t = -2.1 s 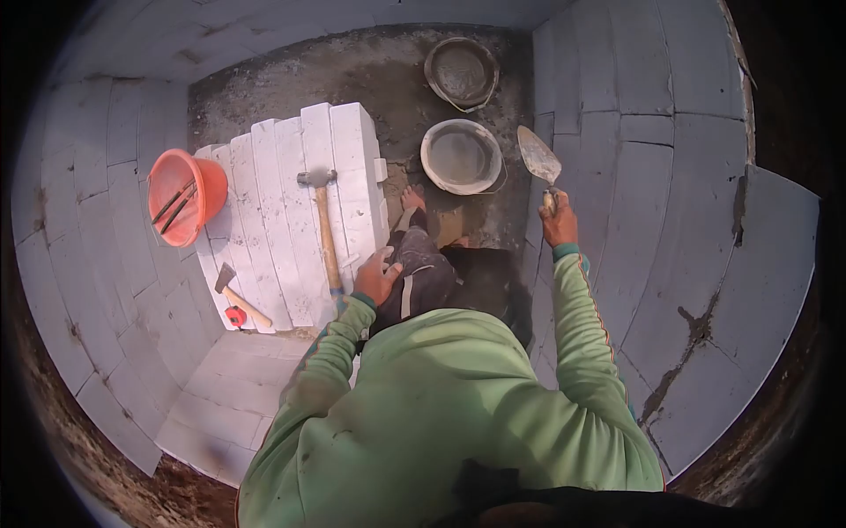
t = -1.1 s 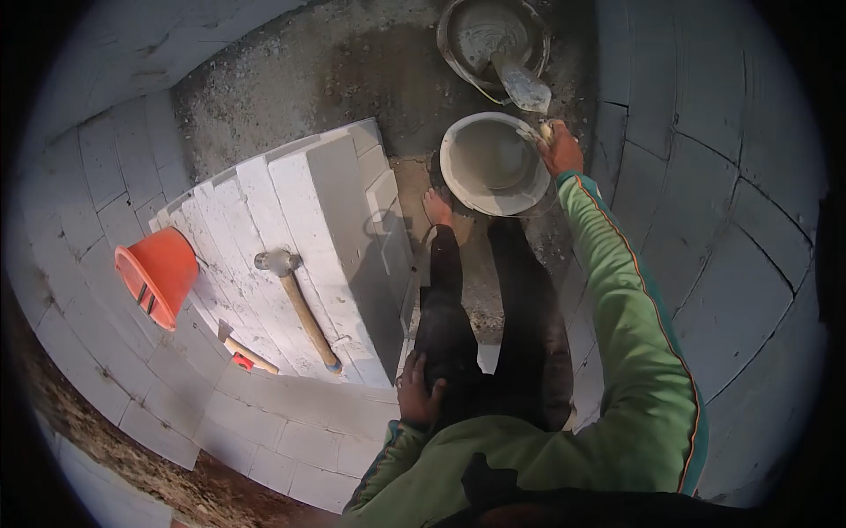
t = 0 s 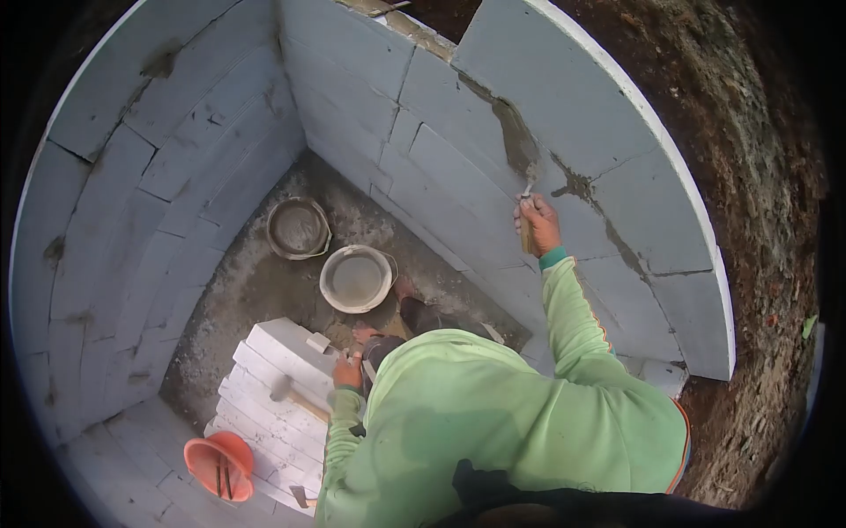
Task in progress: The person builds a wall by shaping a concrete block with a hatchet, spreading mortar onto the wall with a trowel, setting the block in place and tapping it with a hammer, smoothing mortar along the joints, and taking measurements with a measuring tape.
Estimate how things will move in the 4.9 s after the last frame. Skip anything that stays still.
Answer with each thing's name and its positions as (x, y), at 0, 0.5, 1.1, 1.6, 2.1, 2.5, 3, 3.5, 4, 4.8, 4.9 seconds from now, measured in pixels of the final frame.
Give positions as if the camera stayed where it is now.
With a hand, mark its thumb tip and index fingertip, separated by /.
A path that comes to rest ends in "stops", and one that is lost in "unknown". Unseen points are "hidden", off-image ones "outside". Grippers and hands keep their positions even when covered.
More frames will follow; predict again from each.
steel trowel with wooden handle: (525, 172) (528, 159) (472, 148) (550, 192) (608, 245) (633, 242) (576, 234) (684, 269) (735, 294) (740, 314) (734, 304)
left hand: (358, 353)/(346, 348) (361, 357)/(348, 352) (358, 354)/(344, 348) (351, 362)/(338, 352) (396, 374)/(380, 365) (407, 388)/(393, 380) (420, 399)/(405, 393) (426, 390)/(413, 381) (439, 368)/(429, 354) (453, 358)/(443, 343) (461, 347)/(452, 331)
right hand: (520, 204)/(515, 199) (518, 197)/(522, 192) (462, 193)/(476, 180) (522, 224)/(532, 216) (603, 287)/(610, 278) (627, 278)/(621, 270) (584, 258)/(575, 259) (666, 310)/(659, 297) (749, 312)/(741, 322) (724, 345)/(728, 344) (713, 332)/(720, 333)

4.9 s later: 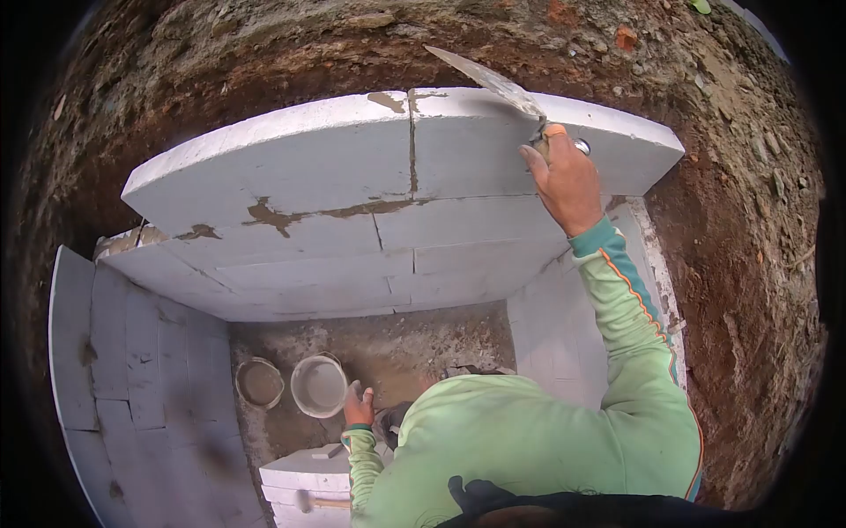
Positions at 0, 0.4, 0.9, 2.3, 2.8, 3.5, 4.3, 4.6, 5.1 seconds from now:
steel trowel with wooden handle: (513, 96) (522, 160) (513, 122) (417, 139) (425, 116) (469, 109) (499, 114) (469, 153) (438, 224)
left hand: (369, 390)/(357, 383) (383, 397)/(370, 387) (381, 380)/(368, 370) (333, 422)/(330, 422) (331, 411)/(328, 411) (336, 417)/(330, 414) (337, 424)/(331, 421) (343, 436)/(337, 436) (343, 440)/(338, 439)
right hand: (530, 155)/(545, 142) (549, 217)/(554, 205) (523, 161)/(494, 155) (492, 155)/(473, 120) (502, 117)/(486, 93) (533, 104)/(535, 99) (557, 125)/(566, 117) (497, 206)/(511, 198) (449, 260)/(460, 255)

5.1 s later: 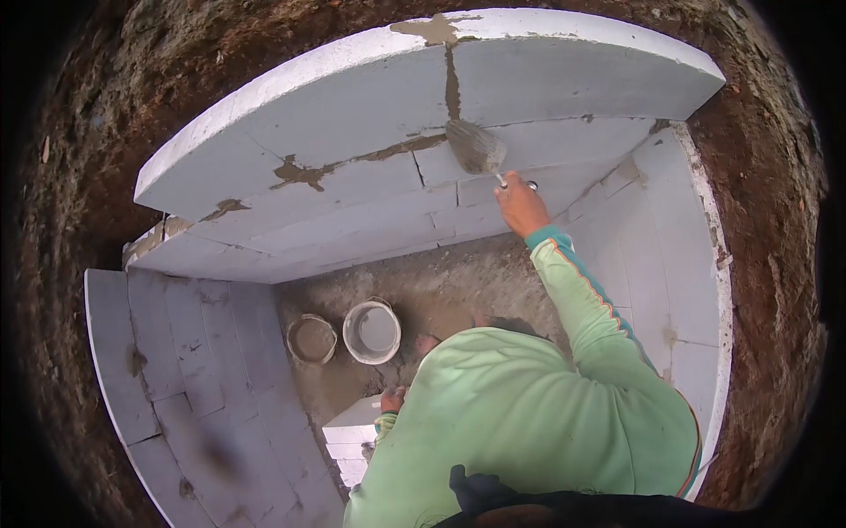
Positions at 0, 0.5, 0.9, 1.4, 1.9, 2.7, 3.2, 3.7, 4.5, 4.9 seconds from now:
steel trowel with wooden handle: (482, 154) (496, 193) (567, 167) (569, 161) (594, 200) (665, 146) (596, 190) (530, 184) (506, 182) (470, 157)
right hand: (499, 191)/(508, 185) (514, 223)/(520, 213) (550, 183)/(548, 188) (548, 175)/(545, 182) (588, 206)/(582, 216) (665, 148)/(655, 156) (592, 208)/(579, 220) (527, 195)/(520, 210) (506, 197)/(504, 210) (456, 176)/(456, 184)

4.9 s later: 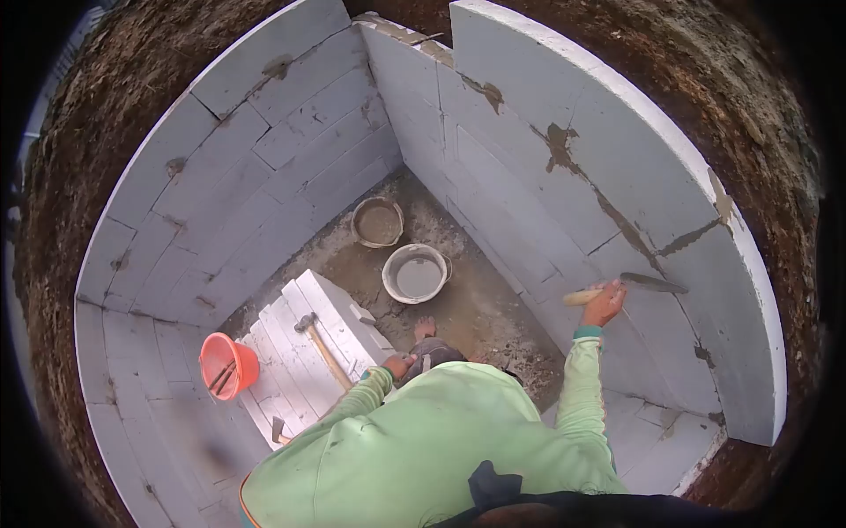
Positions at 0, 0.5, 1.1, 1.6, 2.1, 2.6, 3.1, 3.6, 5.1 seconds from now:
steel trowel with wooden handle: (634, 281) (506, 180) (436, 240) (430, 230) (452, 236) (454, 227) (453, 223) (454, 226) (426, 233)
left hand: (417, 356)/(411, 358) (394, 354)/(388, 349) (342, 326)/(332, 317) (374, 327)/(371, 323) (412, 358)/(408, 356) (419, 354)/(416, 355) (420, 350)/(420, 351) (419, 352)/(418, 352) (336, 368)/(324, 369)
right hand: (615, 278)/(607, 282) (494, 200)/(508, 205) (433, 257)/(448, 255) (433, 243)/(442, 241) (457, 246)/(463, 245) (462, 238)/(465, 237) (460, 232)/(464, 230) (465, 232)/(469, 233) (438, 242)/(442, 239)

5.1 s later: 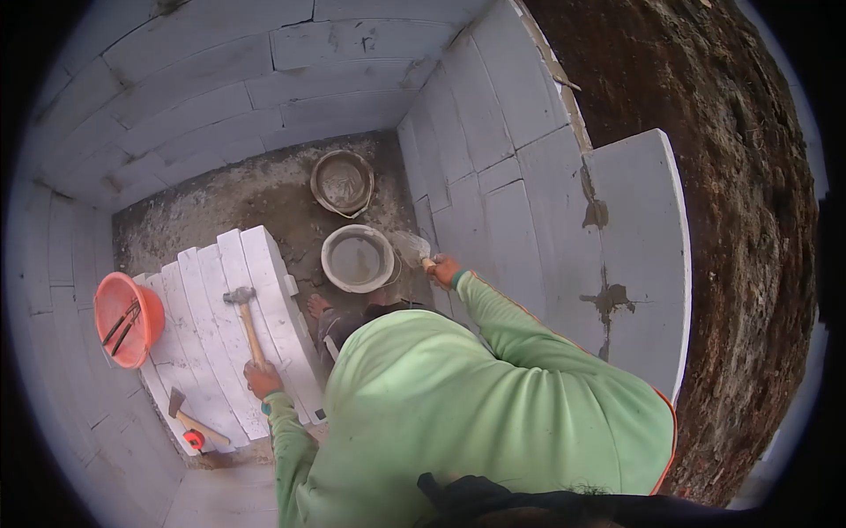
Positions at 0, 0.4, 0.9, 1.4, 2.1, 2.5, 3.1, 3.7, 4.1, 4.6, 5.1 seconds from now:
steel trowel with wooden handle: (415, 252) (410, 263) (297, 241) (278, 317) (262, 204) (327, 391) (300, 375) (242, 197) (269, 234) (233, 304) (234, 303)
red tape measure: (194, 438) (194, 438) (194, 438) (194, 438) (194, 438) (194, 438) (194, 438) (194, 438) (194, 438) (191, 437) (215, 451)
hammer with long wooden handle: (250, 333) (226, 355) (225, 368) stops
left hand: (266, 364)/(251, 360) (240, 382)/(228, 382) (263, 407)/(241, 422) (308, 420)/(320, 413) (315, 432)/(322, 420) (313, 442)/(323, 419) (329, 457)/(329, 427) (306, 441)/(316, 418) (282, 441)/(287, 445) (197, 428)/(185, 424) (199, 451)/(200, 439)
right hand: (426, 271)/(427, 266) (422, 282)/(421, 278) (314, 267)/(313, 253) (297, 321)/(292, 305) (272, 216)/(282, 212) (326, 361)/(318, 350) (305, 360)/(303, 348) (259, 222)/(277, 215) (284, 265)/(290, 252) (270, 336)/(256, 313) (436, 326)/(440, 318)

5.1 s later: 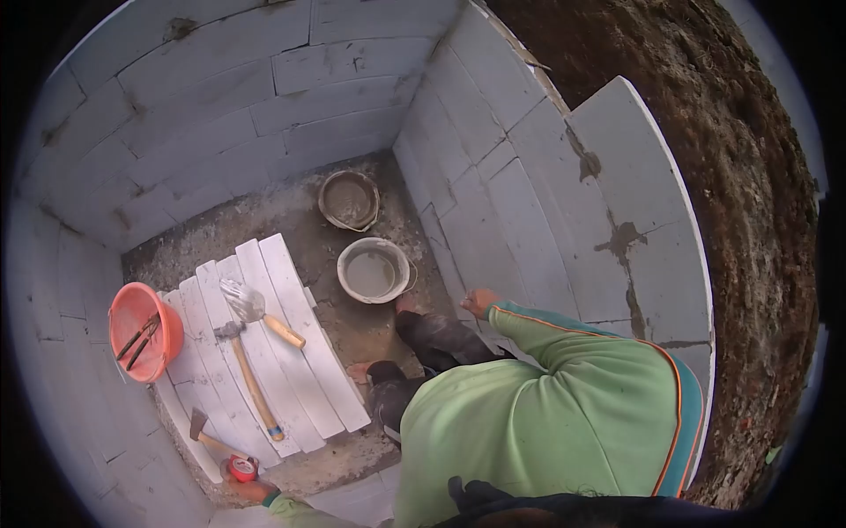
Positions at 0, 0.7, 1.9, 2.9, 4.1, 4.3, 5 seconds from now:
red tape measure: (242, 469) (427, 244) (627, 238) (642, 177) (645, 174) (646, 178) (648, 182)
left hand: (224, 469)/(225, 458) (410, 244)/(420, 241) (544, 49)/(542, 55) (532, 17)/(530, 21) (541, 34)/(539, 39) (542, 37)/(540, 41) (548, 42)/(546, 46)
right hand: (462, 310)/(465, 303) (423, 255)/(412, 237) (603, 270)/(614, 262) (633, 172)/(645, 163) (636, 177)/(647, 171) (637, 182)/(648, 178) (638, 188)/(650, 182)

